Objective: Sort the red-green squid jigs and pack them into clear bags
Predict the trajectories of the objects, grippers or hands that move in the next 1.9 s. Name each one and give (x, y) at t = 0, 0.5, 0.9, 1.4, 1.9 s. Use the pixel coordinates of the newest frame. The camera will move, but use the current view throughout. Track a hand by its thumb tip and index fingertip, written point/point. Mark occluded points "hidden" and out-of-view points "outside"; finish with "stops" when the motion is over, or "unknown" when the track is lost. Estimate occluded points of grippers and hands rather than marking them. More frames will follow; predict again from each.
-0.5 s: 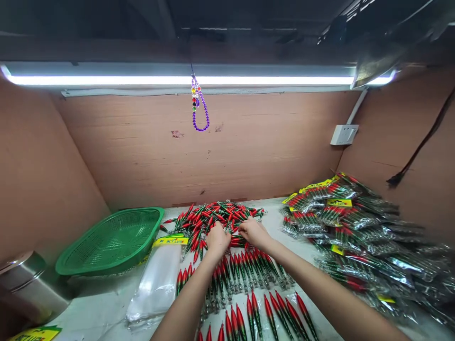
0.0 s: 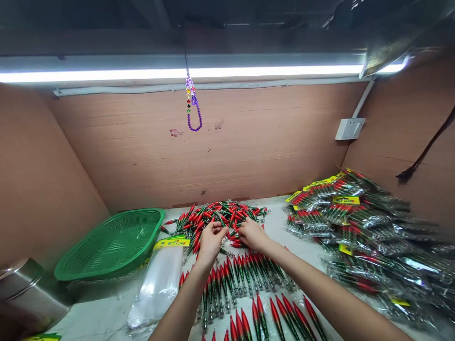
red-green squid jig: hidden (226, 243) (226, 241) (233, 248) (247, 260)
red-green squid jig: hidden (257, 211) (264, 210) (279, 215) (278, 252)
left hand: (229, 223)/(224, 224) (236, 250)/(225, 248) (234, 247)/(226, 247) (235, 253)/(231, 257) (249, 267)/(245, 267)

